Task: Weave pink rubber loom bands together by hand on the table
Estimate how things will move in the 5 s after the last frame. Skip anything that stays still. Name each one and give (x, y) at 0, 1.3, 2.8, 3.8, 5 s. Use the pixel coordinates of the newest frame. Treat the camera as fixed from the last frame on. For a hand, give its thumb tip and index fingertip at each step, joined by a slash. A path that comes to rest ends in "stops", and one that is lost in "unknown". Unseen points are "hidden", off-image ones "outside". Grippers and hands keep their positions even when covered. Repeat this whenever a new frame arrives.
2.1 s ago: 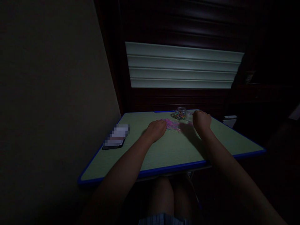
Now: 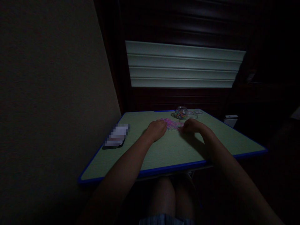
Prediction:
right hand: (181, 131)/(185, 132) (175, 126)/(173, 125) (171, 120)/(172, 125) (172, 120)/(174, 125) (170, 123)/(171, 126)

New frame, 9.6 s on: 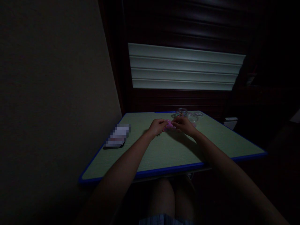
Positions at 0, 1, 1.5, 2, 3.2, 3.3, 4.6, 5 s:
left hand: (168, 122)/(169, 126) (166, 126)/(164, 127) (166, 126)/(164, 128) (166, 126)/(164, 128) (165, 126)/(163, 128) (165, 126)/(163, 128) (171, 127)/(169, 128) (173, 129)/(170, 128)
right hand: (171, 123)/(172, 125) (184, 117)/(183, 119) (197, 116)/(196, 118) (187, 116)/(186, 117) (180, 129)/(177, 130) (180, 130)/(178, 131) (174, 122)/(175, 123) (173, 123)/(174, 124)

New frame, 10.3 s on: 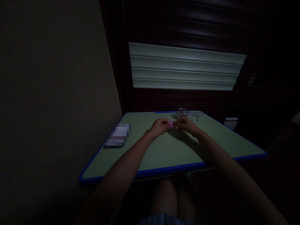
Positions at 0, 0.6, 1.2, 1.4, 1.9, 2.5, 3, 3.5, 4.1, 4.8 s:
left hand: (170, 124)/(170, 125) (172, 125)/(171, 126) (172, 125)/(172, 124) (171, 124)/(171, 125) (170, 123)/(170, 126) (169, 125)/(168, 127) (168, 126)/(167, 126) (168, 126)/(166, 127) stops
right hand: (173, 122)/(174, 127) (173, 123)/(174, 126) (174, 121)/(175, 124) (173, 121)/(175, 125) (173, 122)/(174, 126) (172, 124)/(174, 127) (178, 119)/(177, 120) (194, 115)/(193, 116) (193, 116)/(192, 116) (177, 127)/(174, 126)

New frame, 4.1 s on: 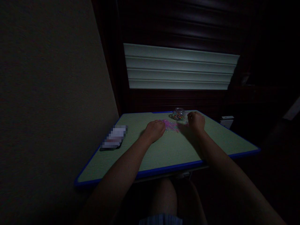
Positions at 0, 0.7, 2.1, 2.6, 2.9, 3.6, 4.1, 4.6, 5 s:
right hand: (190, 115)/(189, 116) (174, 127)/(172, 126) (173, 127)/(171, 128) (172, 125)/(169, 126) (171, 126)/(169, 126) (171, 126)/(169, 127) (171, 125)/(168, 125) (170, 124)/(168, 124) (169, 124)/(168, 123)

